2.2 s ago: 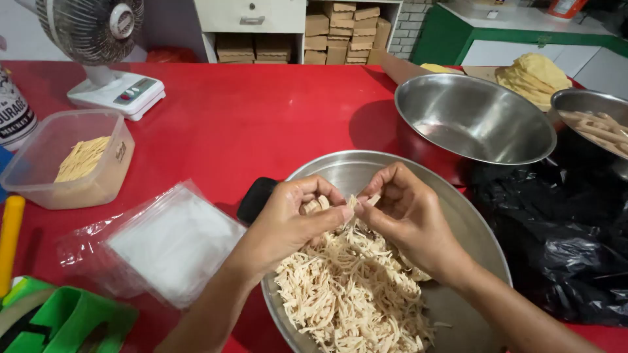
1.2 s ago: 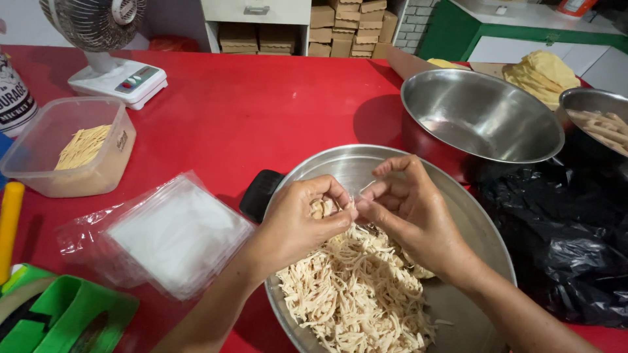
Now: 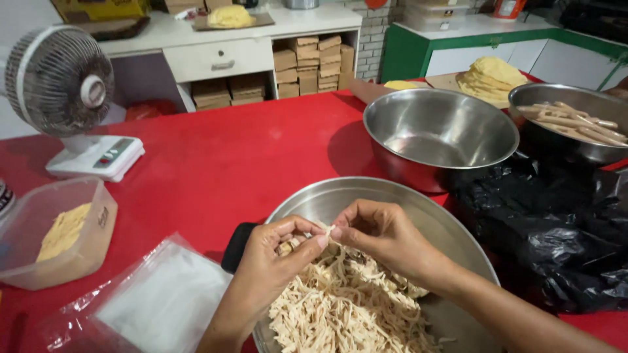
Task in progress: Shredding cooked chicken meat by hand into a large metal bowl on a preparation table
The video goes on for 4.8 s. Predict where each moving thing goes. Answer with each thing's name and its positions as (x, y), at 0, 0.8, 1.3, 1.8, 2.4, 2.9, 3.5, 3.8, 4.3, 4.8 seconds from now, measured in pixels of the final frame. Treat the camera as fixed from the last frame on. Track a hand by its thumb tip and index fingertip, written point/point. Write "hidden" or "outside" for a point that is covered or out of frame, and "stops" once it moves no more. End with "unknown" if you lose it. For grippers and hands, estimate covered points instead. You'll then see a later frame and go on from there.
piece of cooked chicken: (306, 238) (302, 236) (306, 246) (318, 245) (300, 240) (300, 236) (302, 234) (308, 224) stops
left hand: (326, 239)/(325, 238) (322, 235)/(319, 236) (316, 250)/(316, 257) (317, 244)/(330, 242) (318, 254)/(304, 203) (321, 232)/(320, 233) (322, 225)/(316, 237) (319, 222)/(318, 228) (322, 228)/(320, 224) (322, 223)/(319, 220)
right hand: (332, 233)/(338, 236) (329, 228)/(338, 239) (338, 244)/(334, 234) (352, 243)/(363, 246) (306, 238)/(305, 232) (327, 232)/(329, 211) (327, 230)/(338, 217) (332, 213)/(322, 213) (318, 231)/(324, 229) (335, 218)/(338, 192)

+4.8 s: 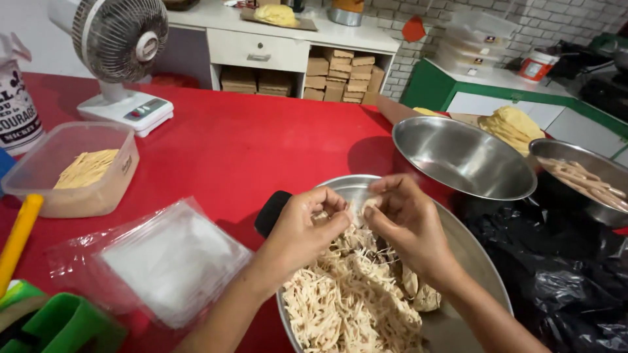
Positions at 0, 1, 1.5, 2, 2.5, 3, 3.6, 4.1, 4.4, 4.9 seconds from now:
piece of cooked chicken: (336, 213) (326, 216) (329, 211) (331, 216) (337, 220) (335, 213) (330, 219) (326, 227) (335, 237) (337, 238)
left hand: (352, 213)/(348, 210) (348, 227)/(344, 223) (351, 214)/(347, 212) (357, 216)/(347, 208) (360, 222)/(359, 225) (357, 215)/(346, 214) (347, 221)/(345, 221) (329, 199)/(341, 196) (342, 208)/(340, 181) (343, 189)/(341, 169)
right hand: (365, 212)/(372, 189) (352, 221)/(356, 214) (354, 213)/(352, 196) (355, 210)/(349, 213) (363, 216)/(366, 226) (362, 211)/(366, 218) (370, 200)/(374, 212) (366, 202)/(364, 221) (339, 242)/(341, 217) (333, 252)/(339, 234)

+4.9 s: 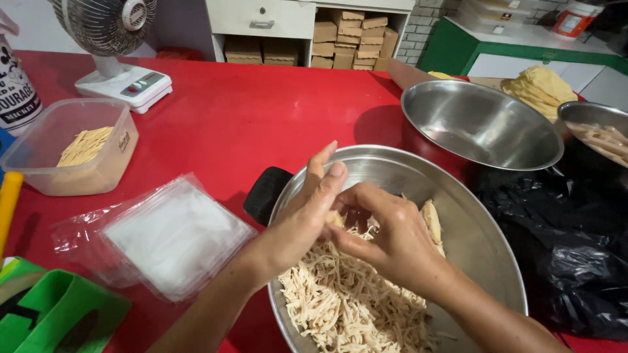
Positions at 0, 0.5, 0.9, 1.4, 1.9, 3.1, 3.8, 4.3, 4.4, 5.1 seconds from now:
piece of cooked chicken: (334, 218) (342, 183) (344, 186) (342, 194) (347, 186) (328, 181) (341, 197) (339, 189) (340, 189) (353, 198)
left hand: (336, 165)/(340, 142) (351, 188)/(349, 187) (360, 199)/(345, 187) (342, 199)/(346, 188) (350, 191)/(351, 188) (333, 191)/(332, 181) (355, 204)/(349, 206) (356, 189)/(343, 198) (357, 187)/(348, 194) (356, 206)/(347, 204)
right hand: (330, 232)/(337, 213) (354, 186)/(354, 197) (360, 183)/(356, 183) (375, 177)/(370, 163) (360, 191)/(369, 173) (363, 190)/(357, 168) (358, 199)/(365, 185) (356, 188)/(350, 183) (358, 188)/(358, 179) (361, 206)/(352, 208)

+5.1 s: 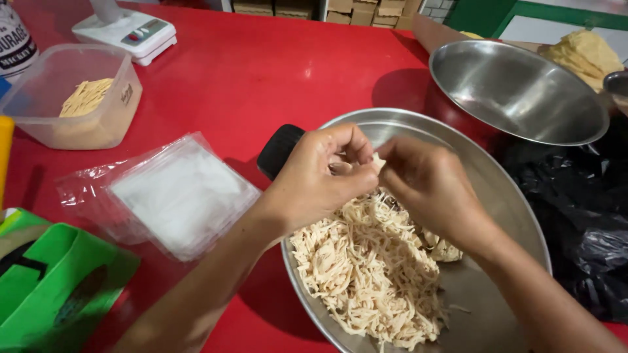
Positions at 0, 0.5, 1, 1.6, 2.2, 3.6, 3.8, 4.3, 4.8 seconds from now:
piece of cooked chicken: (373, 164) (377, 153) (382, 144) (367, 146) (338, 148) (347, 158) (343, 153) stops
left hand: (377, 172)/(367, 169) (373, 166)/(365, 162) (356, 159)/(365, 162) (376, 147)/(365, 159) (378, 155)/(361, 149) (381, 161)/(371, 167) (378, 152)/(371, 161) (372, 157)/(364, 161) (372, 154)/(362, 158)
right hand: (380, 173)/(370, 175) (329, 273)/(334, 257) (386, 154)/(388, 143) (376, 155)/(377, 149) (400, 132)/(402, 125) (384, 148)/(386, 151) (381, 150)/(379, 155) (379, 155)/(380, 163) (375, 154)/(376, 158)

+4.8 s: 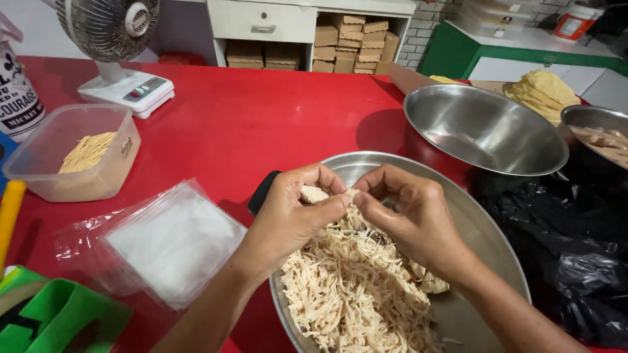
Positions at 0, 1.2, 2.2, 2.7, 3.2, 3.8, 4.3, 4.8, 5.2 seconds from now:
piece of cooked chicken: (324, 195) (321, 193) (320, 198) (323, 202) (320, 198) (324, 194) (341, 195) (323, 188) (323, 197)
left hand: (351, 197)/(343, 201) (349, 196)/(343, 198) (361, 200)/(347, 204) (358, 210)/(349, 205) (358, 211)/(351, 207) (333, 209)/(338, 186) (335, 210)/(344, 190) (316, 191)/(329, 191) (347, 201)/(339, 200)
right hand: (355, 196)/(356, 200) (351, 197)/(350, 197) (355, 200)/(360, 204) (356, 204)/(365, 213) (366, 193)/(364, 192) (372, 180)/(361, 179) (349, 208)/(352, 195) (367, 189)/(360, 194) (350, 199)/(352, 202)

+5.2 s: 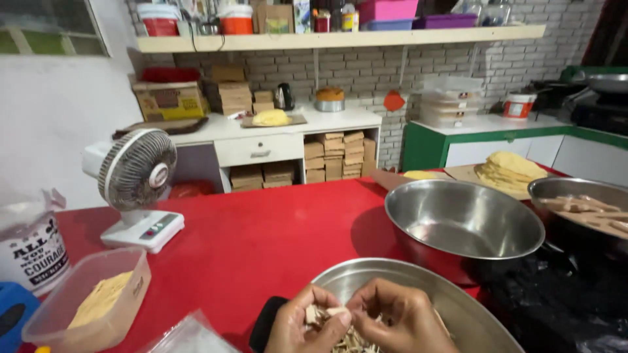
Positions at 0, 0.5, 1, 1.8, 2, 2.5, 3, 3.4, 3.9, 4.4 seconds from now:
left hand: (348, 314)/(340, 314) (341, 307)/(336, 305) (344, 316)/(341, 313) (352, 318)/(341, 317) (347, 318)/(336, 320) (344, 309)/(337, 302) (346, 320)/(337, 316) (349, 312)/(345, 315) (351, 314)/(346, 322) (351, 328)/(347, 322)
right hand: (349, 312)/(352, 315) (354, 292)/(346, 284) (355, 304)/(360, 314) (354, 320)/(355, 322) (360, 296)/(361, 305) (344, 313)/(350, 317) (365, 287)/(369, 292) (351, 306)/(351, 304) (353, 315)/(355, 287) (357, 324)/(368, 296)

